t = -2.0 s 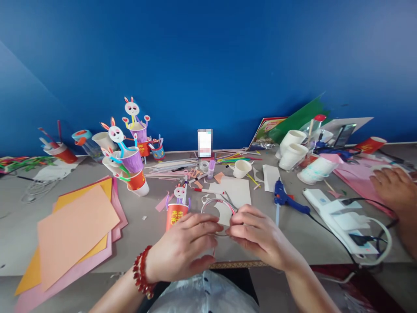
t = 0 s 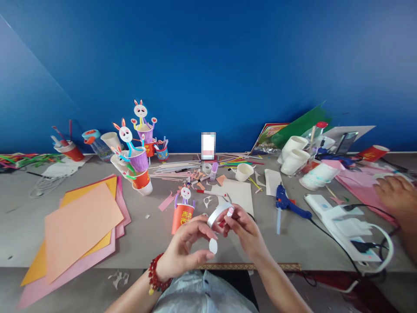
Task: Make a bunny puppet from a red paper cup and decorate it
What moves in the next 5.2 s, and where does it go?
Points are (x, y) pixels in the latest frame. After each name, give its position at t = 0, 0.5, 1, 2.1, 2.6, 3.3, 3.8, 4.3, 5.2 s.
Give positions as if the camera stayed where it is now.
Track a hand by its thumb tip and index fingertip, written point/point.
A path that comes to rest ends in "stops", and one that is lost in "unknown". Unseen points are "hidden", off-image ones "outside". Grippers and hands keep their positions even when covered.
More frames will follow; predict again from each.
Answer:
white tape roll: (220, 217) (210, 210) (209, 212) (207, 214) (207, 216) (208, 220) (206, 219) (204, 219) (236, 215)
small white paper circle: (213, 246) hidden hidden hidden hidden (216, 252) (215, 247) (214, 247) (221, 242)
left hand: (216, 258)/(217, 241) (218, 243)/(221, 233) (218, 244)/(220, 233) (216, 246)/(219, 236) (217, 250)/(219, 240) (216, 258)/(217, 248) (215, 253)/(216, 244) (214, 252)/(216, 242) (218, 247)/(221, 238)
right hand: (227, 215)/(223, 210) (225, 222)/(220, 218) (226, 220)/(221, 217) (216, 222)/(220, 221) (220, 223)/(220, 218) (226, 227)/(226, 221) (228, 225)/(222, 226) (222, 223)/(222, 229) (242, 216)/(246, 196)

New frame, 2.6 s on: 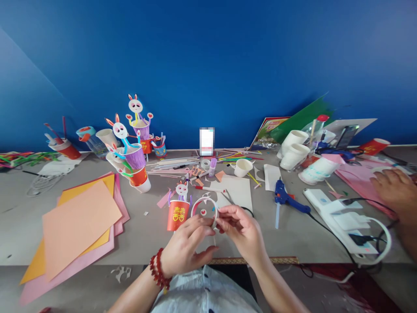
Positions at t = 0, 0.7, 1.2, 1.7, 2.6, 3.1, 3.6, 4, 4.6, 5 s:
white tape roll: (204, 213) (205, 217) (203, 217) (201, 216) (234, 211) (261, 201) stops
small white paper circle: hidden (214, 249) (213, 244) (212, 243) (219, 239) (211, 225) (213, 226) (211, 226) (208, 225) (204, 236)
left hand: (215, 246)/(216, 237) (214, 255)/(214, 245) (213, 249)/(214, 240) (211, 249)/(213, 239) (216, 243)/(219, 235) (211, 230)/(210, 223) (214, 230)/(215, 222) (211, 229)/(213, 222) (208, 224)/(208, 210) (202, 231)/(206, 230)
right hand: (217, 219)/(218, 214) (224, 224)/(224, 217) (225, 221)/(219, 223) (220, 220)/(220, 226) (240, 212)/(244, 192) (244, 209)/(241, 203) (219, 226)/(216, 228) (217, 227)/(211, 226) (223, 225)/(218, 212) (212, 229)/(210, 234)

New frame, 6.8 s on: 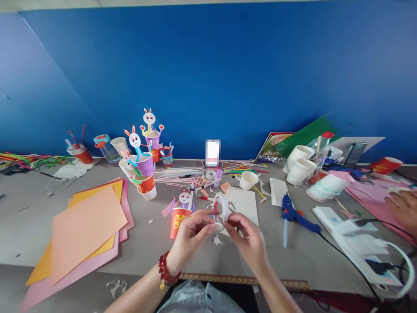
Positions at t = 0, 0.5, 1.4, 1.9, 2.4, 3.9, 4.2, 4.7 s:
white tape roll: (220, 210) (199, 201) (206, 201) (206, 201) (209, 207) (254, 212) stops
small white paper circle: (219, 227) hidden hidden hidden hidden (214, 226) (213, 224) (210, 225)
left hand: (216, 223)/(216, 227) (204, 217)/(211, 218) (208, 219)/(213, 219) (210, 219)/(215, 218) (211, 222)/(218, 222) (212, 221)/(213, 229) (210, 221)/(213, 228) (212, 222)/(208, 228)
right hand: (228, 223)/(227, 225) (215, 210)/(209, 205) (220, 212)/(220, 213) (218, 211)/(216, 215) (220, 212)/(221, 219) (220, 228)/(215, 227) (219, 228)/(214, 225) (221, 233)/(211, 225)

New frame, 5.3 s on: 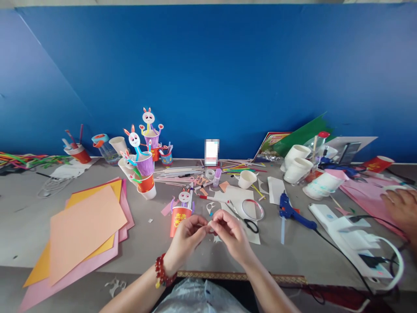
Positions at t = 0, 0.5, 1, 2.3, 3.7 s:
small white paper circle: (210, 226) (201, 195) (204, 195) (210, 190) (203, 198)
left hand: (212, 224)/(209, 230) (203, 195)/(199, 201) (202, 194)/(201, 198) (187, 179)/(187, 186) (200, 197)/(198, 202)
right hand: (212, 220)/(215, 229) (203, 192)/(205, 197) (207, 194)/(208, 201) (212, 190)/(213, 197) (205, 196)/(207, 204)

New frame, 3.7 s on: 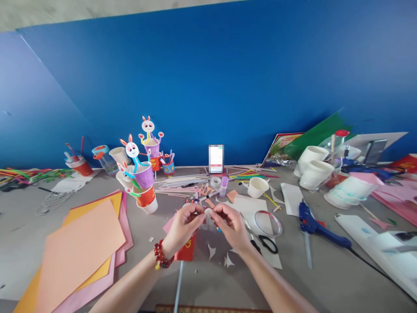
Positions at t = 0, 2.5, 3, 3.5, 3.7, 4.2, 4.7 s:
small white paper circle: (208, 213) (198, 208) (206, 217) (211, 231) (210, 228) (203, 213) (203, 214)
purple glue stick: (223, 186) (229, 187) (231, 207) (212, 207) (208, 204) (244, 208) (220, 232)
left hand: (206, 213)/(204, 218) (197, 208)/(195, 215) (203, 217)/(203, 220) (209, 231)/(206, 233) (209, 226)/(204, 230) (200, 212)/(202, 219) (200, 219)/(205, 219)
right hand: (211, 211)/(214, 220) (225, 182)/(226, 178) (231, 204)/(228, 182) (223, 207)/(223, 186) (216, 215)/(202, 209) (237, 207)/(243, 205) (215, 229)/(214, 225)

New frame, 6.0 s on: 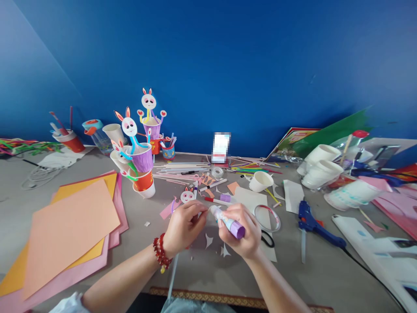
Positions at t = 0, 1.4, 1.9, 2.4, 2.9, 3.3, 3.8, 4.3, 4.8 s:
small white paper circle: (208, 209) (201, 199) (200, 200) (203, 203) (207, 203) (206, 204) (206, 205) (206, 207) (208, 211)
purple glue stick: (227, 223) (232, 177) (225, 185) stops
left hand: (204, 214)/(210, 216) (196, 199)/(197, 204) (197, 199)/(198, 206) (201, 203)/(201, 210) (205, 206)/(206, 211) (203, 207)/(205, 212) (202, 208)/(203, 216) stops
right hand: (222, 219)/(222, 216) (229, 181)/(232, 176) (223, 189)/(228, 180) (210, 209)/(204, 208) (213, 208)/(207, 206) (213, 210)/(206, 208) (213, 210)/(206, 209) (213, 212)/(208, 214) (214, 210)/(210, 214)

